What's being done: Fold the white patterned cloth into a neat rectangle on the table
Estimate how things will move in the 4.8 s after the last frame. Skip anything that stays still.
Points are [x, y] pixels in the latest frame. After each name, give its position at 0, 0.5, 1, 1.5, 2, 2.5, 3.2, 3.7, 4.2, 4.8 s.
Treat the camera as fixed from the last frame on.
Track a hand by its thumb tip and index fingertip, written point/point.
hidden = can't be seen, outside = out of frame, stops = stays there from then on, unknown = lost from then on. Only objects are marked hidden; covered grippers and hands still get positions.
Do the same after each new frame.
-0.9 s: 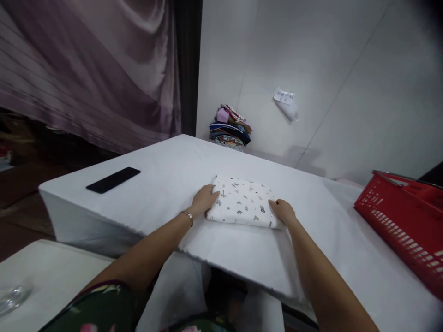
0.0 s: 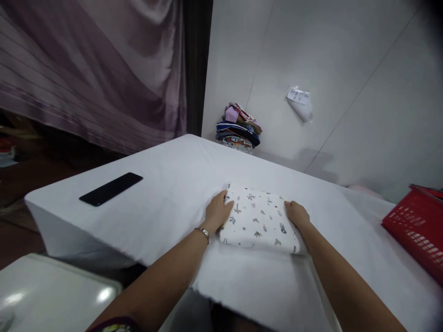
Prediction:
right hand: [287, 202]/[289, 208] [246, 188]/[244, 186] [233, 187]/[233, 188] [234, 182]/[233, 184] [230, 184]/[230, 185] [232, 183]/[229, 184] [235, 184]/[236, 186] [234, 183]/[238, 189] [254, 189]/[256, 193] [261, 191]/[262, 194]

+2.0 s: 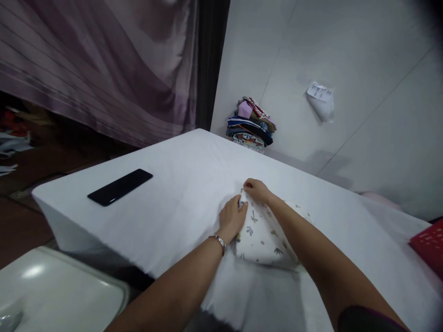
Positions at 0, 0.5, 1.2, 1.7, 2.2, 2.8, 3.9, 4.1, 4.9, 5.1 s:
left hand: [245, 203]/[242, 196] [246, 204]/[241, 197] [243, 205]/[241, 197] [241, 204]/[240, 196] [241, 204]/[241, 196] [242, 204]/[240, 197] [245, 189]/[245, 188] [245, 188]/[245, 188] stops
right hand: [245, 188]/[244, 189] [246, 187]/[243, 187] [250, 188]/[251, 190] [249, 187]/[252, 193] [270, 195]/[271, 199] [278, 198]/[277, 200] [287, 200]/[287, 204] stops

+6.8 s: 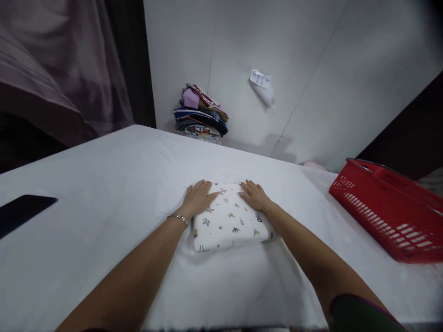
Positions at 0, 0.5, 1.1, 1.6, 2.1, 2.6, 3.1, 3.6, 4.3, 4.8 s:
white patterned cloth: [230, 216] [230, 216] [233, 213] [240, 216] [241, 221] [238, 224] [235, 222] [236, 222] [235, 224] [235, 229]
left hand: [217, 193]/[214, 186] [217, 193]/[213, 183] [208, 200]/[200, 187] [206, 218]/[196, 209] [206, 211]/[194, 202] [200, 215]/[186, 206] [198, 214]/[186, 207] [198, 214]/[188, 208] [198, 216]/[189, 208] [200, 218]/[190, 210]
right hand: [241, 194]/[243, 184] [250, 199]/[253, 189] [252, 206]/[255, 195] [271, 208]/[273, 200] [269, 222]/[271, 211] [273, 211]/[270, 209] [261, 198]/[262, 198] [263, 198]/[263, 198] [246, 206]/[251, 194] [245, 220]/[247, 205]

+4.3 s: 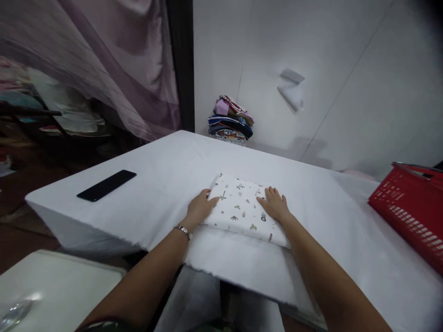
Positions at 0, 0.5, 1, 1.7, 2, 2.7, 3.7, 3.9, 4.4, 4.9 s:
white patterned cloth: [244, 207] [242, 209] [242, 209] [242, 209] [242, 209] [242, 209] [240, 207] [240, 207] [259, 195] [263, 199]
left hand: [216, 198]/[210, 192] [217, 199]/[211, 193] [204, 222]/[202, 207] [202, 223]/[204, 205] [207, 203]/[212, 185] [232, 189]/[227, 180] [220, 185]/[218, 177] [220, 185]/[217, 177] [223, 186]/[220, 179] [223, 186]/[223, 182]
right hand: [258, 197]/[265, 188] [255, 208]/[259, 198] [275, 244]/[273, 223] [276, 244]/[272, 226] [275, 244]/[270, 226] [251, 194]/[257, 184] [256, 192]/[260, 185] [257, 191]/[262, 185] [282, 193]/[287, 199] [292, 205]/[294, 209]

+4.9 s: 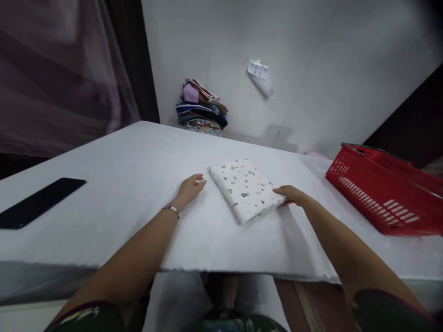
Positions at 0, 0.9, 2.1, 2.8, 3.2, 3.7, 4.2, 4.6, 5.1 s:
white patterned cloth: [246, 188] [245, 191] [244, 194] [242, 194] [240, 193] [239, 194] stops
right hand: [272, 190]/[274, 193] [271, 202]/[271, 195] [273, 212]/[271, 207] [269, 213]/[267, 206] [269, 214]/[266, 204] [266, 217]/[265, 204] [264, 214]/[265, 203] [262, 216]/[265, 202] [261, 219]/[263, 205]

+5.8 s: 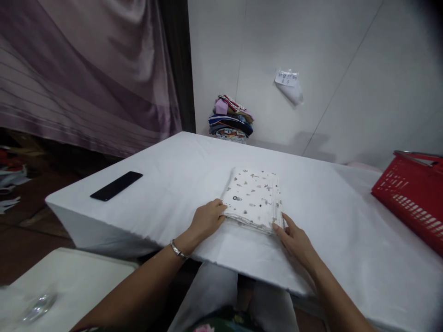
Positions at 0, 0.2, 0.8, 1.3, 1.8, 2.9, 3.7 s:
left hand: [221, 215]/[226, 212] [221, 214]/[226, 211] [225, 209]/[224, 202] [229, 200]/[223, 194] [244, 192]/[239, 181] [242, 179]/[239, 174] [242, 180]/[239, 174]
right hand: [275, 226]/[280, 215] [275, 225]/[280, 214] [283, 216]/[288, 207] [277, 211]/[280, 202] [260, 191]/[267, 184] [274, 174]/[276, 177] [273, 175]/[273, 174]

